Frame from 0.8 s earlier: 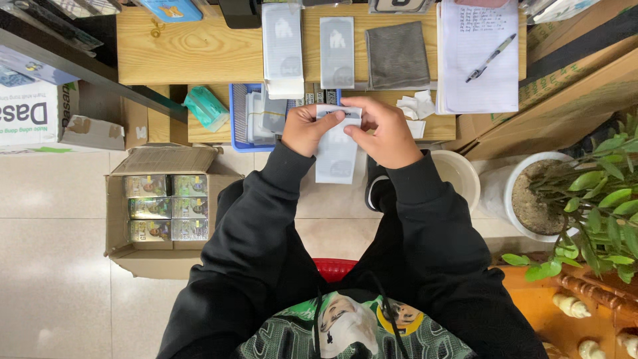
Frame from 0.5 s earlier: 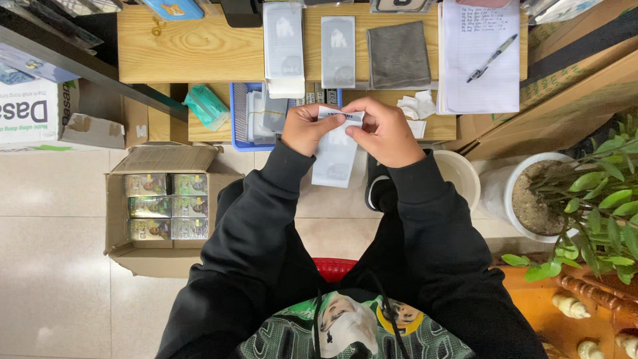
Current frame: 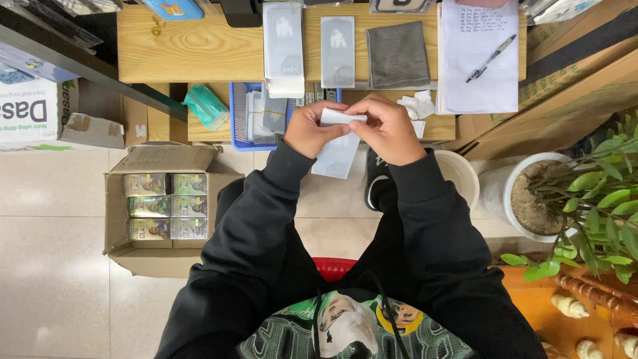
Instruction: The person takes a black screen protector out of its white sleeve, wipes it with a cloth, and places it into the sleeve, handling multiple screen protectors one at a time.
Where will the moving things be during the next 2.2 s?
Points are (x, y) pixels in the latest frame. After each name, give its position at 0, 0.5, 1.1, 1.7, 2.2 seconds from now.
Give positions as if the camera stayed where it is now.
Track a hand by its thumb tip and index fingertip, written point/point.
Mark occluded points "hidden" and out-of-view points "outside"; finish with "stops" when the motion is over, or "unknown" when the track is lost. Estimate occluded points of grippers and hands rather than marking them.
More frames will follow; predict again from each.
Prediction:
white screen protector sleeve: (338, 143) (326, 111) (345, 98) (343, 93) (333, 89)
left hand: (354, 129)/(347, 108) (313, 94)/(302, 86) (339, 105)/(310, 88) (320, 94)/(315, 83) (309, 88)/(288, 60)
right hand: (351, 121)/(345, 112) (346, 131)/(359, 135) (347, 108)/(376, 103) (371, 94)/(380, 97) (347, 113)/(384, 57)

